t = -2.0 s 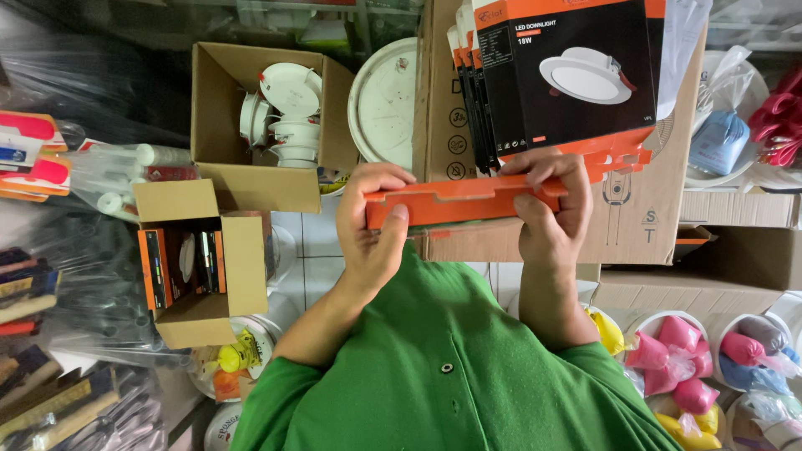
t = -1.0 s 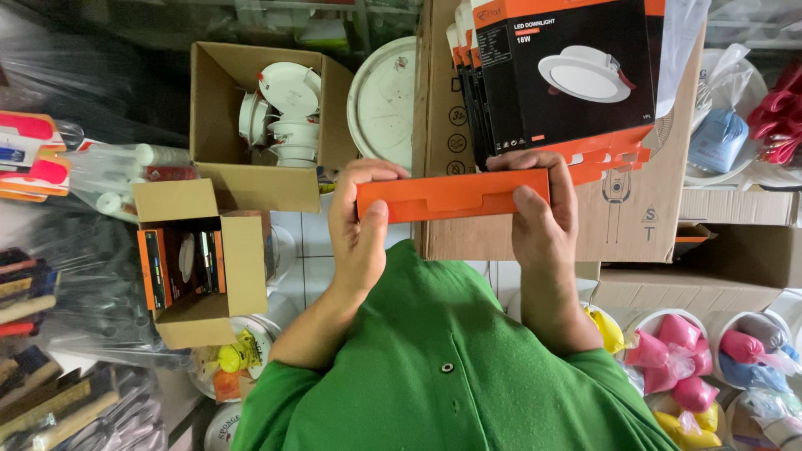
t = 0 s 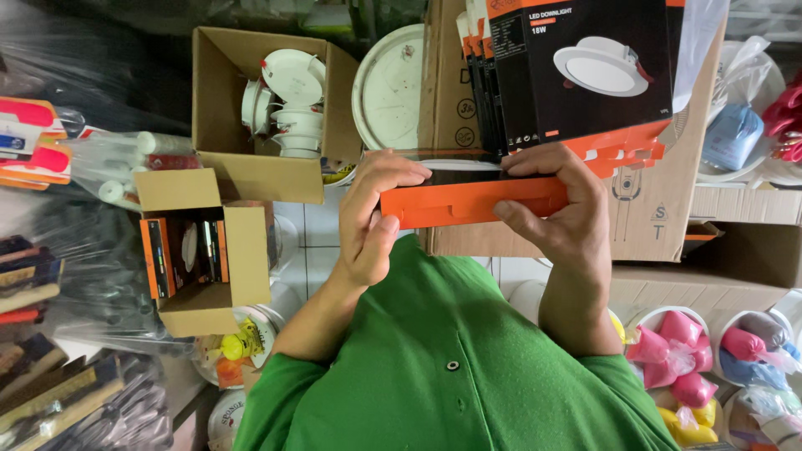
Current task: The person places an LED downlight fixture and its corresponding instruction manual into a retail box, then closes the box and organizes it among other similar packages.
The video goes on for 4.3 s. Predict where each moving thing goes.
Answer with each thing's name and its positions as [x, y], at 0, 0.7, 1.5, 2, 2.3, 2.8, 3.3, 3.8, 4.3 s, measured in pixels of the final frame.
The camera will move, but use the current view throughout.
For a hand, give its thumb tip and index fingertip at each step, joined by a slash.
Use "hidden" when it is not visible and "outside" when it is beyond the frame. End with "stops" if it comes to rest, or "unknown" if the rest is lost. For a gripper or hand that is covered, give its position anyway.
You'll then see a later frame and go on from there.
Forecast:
left hand: [397, 217]/[413, 183] [387, 198]/[400, 170] [391, 191]/[402, 170] [400, 197]/[407, 173] [412, 202]/[415, 180] [408, 201]/[414, 178] [410, 201]/[416, 178] [402, 201]/[411, 175] [410, 198]/[419, 174]
right hand: [497, 204]/[518, 172] [538, 194]/[549, 154] [545, 181]/[537, 158] [551, 184]/[544, 156] [551, 190]/[544, 158] [560, 193]/[543, 164] [546, 188]/[553, 157] [525, 189]/[530, 156] [495, 190]/[502, 164]

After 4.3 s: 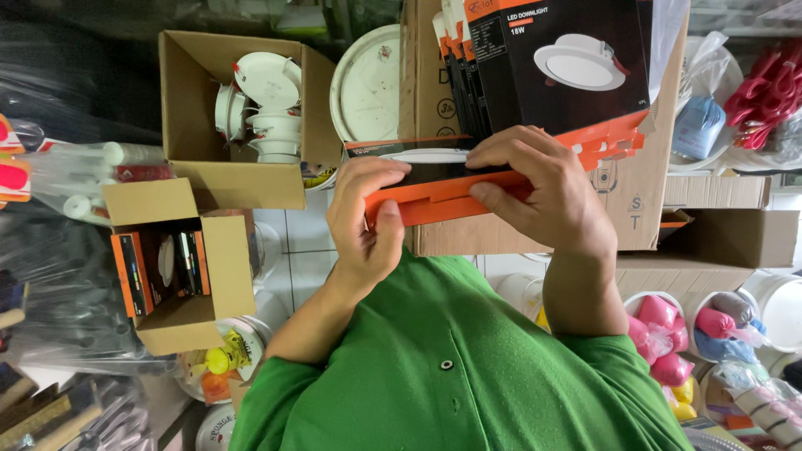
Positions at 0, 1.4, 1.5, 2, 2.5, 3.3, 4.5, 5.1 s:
black and orange LED downlight retail box: [444, 183] [431, 177] [433, 178] [437, 183] [444, 179] [450, 177] [414, 162] [410, 165]
left hand: [389, 200]/[396, 175] [376, 187]/[395, 154] [381, 196]/[401, 157] [384, 202]/[408, 163] [416, 208]/[399, 153] [408, 212]/[379, 170] [337, 147]/[326, 126] [313, 126]/[310, 88]
right hand: [473, 188]/[479, 160] [451, 207]/[466, 177] [454, 208]/[467, 179] [455, 217]/[463, 187] [459, 206]/[474, 168] [508, 176]/[542, 147] [471, 189]/[484, 119] [504, 175]/[520, 151]

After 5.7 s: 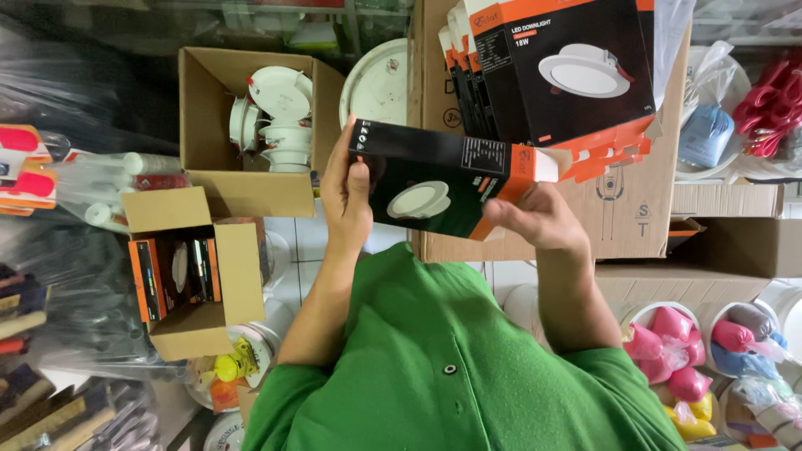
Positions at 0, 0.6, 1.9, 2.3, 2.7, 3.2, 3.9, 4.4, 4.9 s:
black and orange LED downlight retail box: [441, 179] [430, 191] [371, 199] [524, 206] [610, 215] [610, 199] [617, 194] [641, 197] [638, 198]
white paper instruction manual: [672, 40] [672, 40] [672, 40] [672, 40] [672, 40] [680, 40] outside [714, 152] [692, 174]
left hand: [360, 162]/[348, 121] [349, 168]/[340, 133] [306, 183]/[310, 162] [497, 216]/[459, 146] [589, 168]/[563, 115] [593, 156]/[558, 108] [573, 161]/[555, 129] [585, 173]/[580, 139] [583, 188]/[571, 150]
right hand: [493, 212]/[484, 183] [486, 195]/[480, 181] [401, 218]/[404, 208] [593, 217]/[594, 208] [698, 156]/[696, 144] [634, 99]/[677, 78] [754, 129]/[796, 119] [718, 164]/[745, 159] [703, 192]/[709, 179]

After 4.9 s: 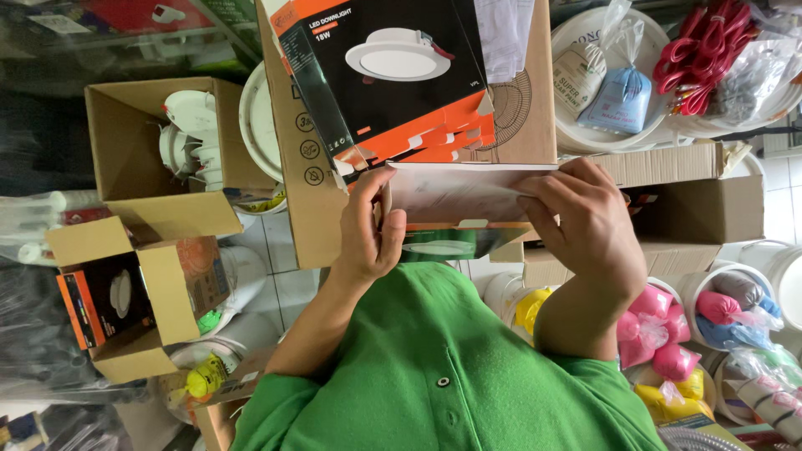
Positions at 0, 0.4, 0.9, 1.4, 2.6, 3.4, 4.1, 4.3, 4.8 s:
black and orange LED downlight retail box: [461, 213] [444, 218] [324, 275] [186, 298] [167, 226] [180, 212] [164, 220] [139, 223] [114, 226]
round white LED downlight with red clips: [193, 113] [193, 113] [193, 113] [193, 113] [193, 113] [195, 128] [148, 115] [105, 85] [47, 144]
left hand: [400, 210]/[387, 172] [373, 229]/[357, 190] [228, 313]/[212, 267] [124, 323]/[121, 271] [136, 234]/[129, 230] [157, 211]/[154, 210] [137, 226]/[128, 220] [112, 234]/[100, 225] [82, 233]/[65, 211]
right hand: [524, 199]/[523, 186] [513, 202]/[531, 174] [380, 303]/[391, 238] [217, 317]/[233, 267] [189, 145]/[192, 124] [208, 132]/[193, 101] [171, 126]/[163, 98] [141, 105]/[136, 67] [62, 165]/[106, 93]

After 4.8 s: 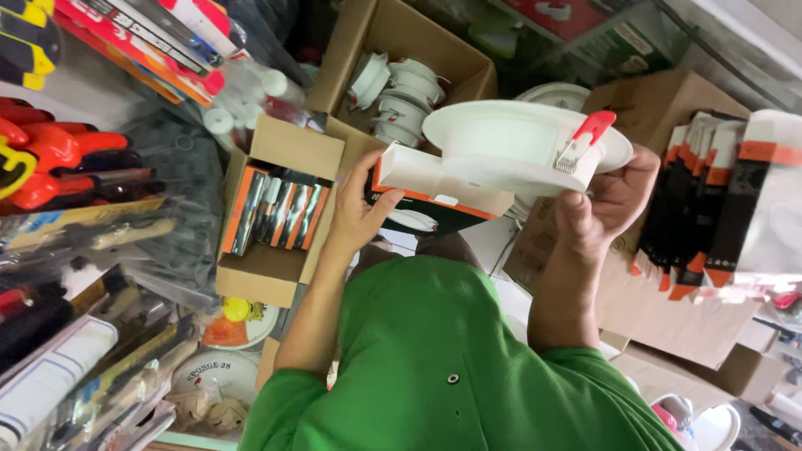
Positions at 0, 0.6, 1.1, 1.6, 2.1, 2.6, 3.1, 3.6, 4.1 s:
black and orange LED downlight retail box: [432, 200] [504, 253] [540, 274] [557, 280] [551, 269] [558, 263] [580, 277] [560, 275] [546, 263]
round white LED downlight with red clips: [526, 147] [621, 230] [643, 269] [634, 284] [597, 280] [582, 278] [591, 307] [694, 367] [683, 375]
left hand: [401, 190]/[383, 153] [483, 236]/[467, 192] [528, 260]/[516, 211] [540, 270]/[535, 218] [527, 268]/[516, 219] [528, 276]/[511, 222] [531, 306]/[520, 259] [528, 321]/[515, 272] [517, 295]/[504, 245]
right hand: [578, 199]/[621, 149] [673, 272]/[704, 218] [675, 301]/[707, 261] [634, 297]/[688, 266] [588, 294]/[633, 269] [595, 288]/[621, 268] [626, 292]/[642, 299] [709, 367]/[754, 361] [751, 410]/[788, 370]

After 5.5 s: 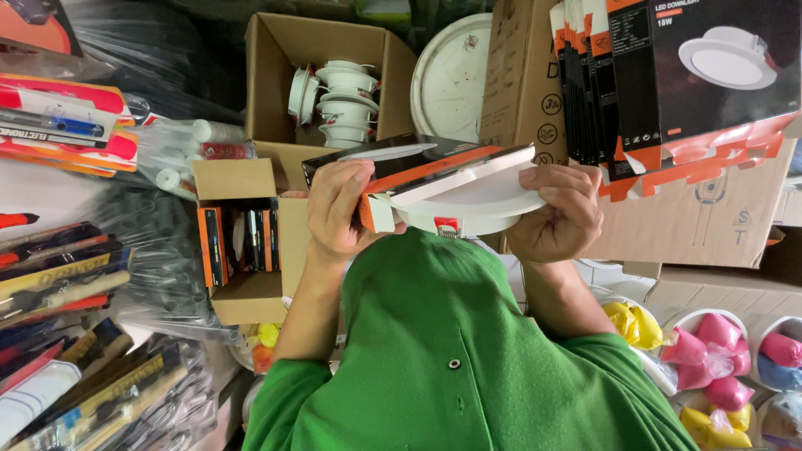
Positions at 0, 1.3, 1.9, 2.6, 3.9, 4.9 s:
black and orange LED downlight retail box: [429, 172] [437, 147] [435, 149] [435, 151] [436, 182] [449, 191]
round white LED downlight with red clips: [474, 203] [453, 176] [436, 167] hidden hidden hidden
left hand: [413, 223]/[366, 167] [420, 200]/[367, 152] [402, 194]/[350, 140] [387, 197]/[334, 145] [373, 172]/[362, 134] [382, 167]/[379, 148]
right hand: [553, 187]/[549, 192] [485, 151]/[498, 151] [434, 189]/[447, 149] [489, 170]/[524, 138] [503, 160]/[515, 137] [524, 139]/[531, 133]

